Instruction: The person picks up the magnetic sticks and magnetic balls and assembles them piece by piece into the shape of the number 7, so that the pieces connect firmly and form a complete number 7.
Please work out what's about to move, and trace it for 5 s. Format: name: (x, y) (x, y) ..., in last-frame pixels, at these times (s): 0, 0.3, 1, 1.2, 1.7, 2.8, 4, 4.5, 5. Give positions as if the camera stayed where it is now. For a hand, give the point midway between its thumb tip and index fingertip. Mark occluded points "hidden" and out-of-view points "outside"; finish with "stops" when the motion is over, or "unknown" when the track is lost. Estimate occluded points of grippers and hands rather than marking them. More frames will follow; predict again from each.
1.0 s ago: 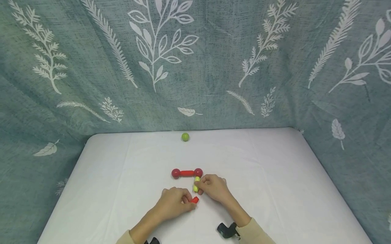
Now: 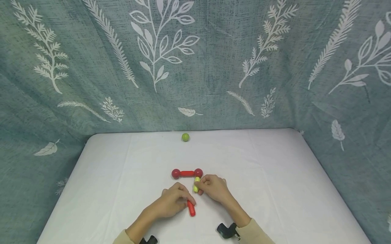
red magnetic stick: (191, 208) (192, 208) (192, 207) (192, 207) (192, 205) (194, 200) stops
left hand: (195, 201) (196, 201) (196, 207) (196, 208) (196, 205) (198, 200) (189, 136) stops

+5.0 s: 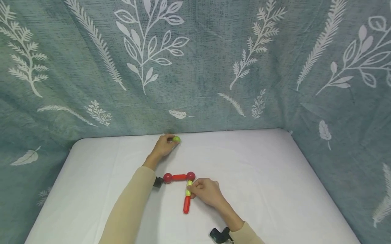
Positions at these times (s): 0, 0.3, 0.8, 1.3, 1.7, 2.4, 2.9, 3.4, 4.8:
green magnetic ball: (176, 140) (177, 141) (176, 166) (175, 195) (177, 209) (182, 219) (185, 217) stops
left hand: (181, 138) (183, 139) (181, 164) (181, 192) (183, 205) (188, 216) (190, 210) (190, 210) (174, 174)

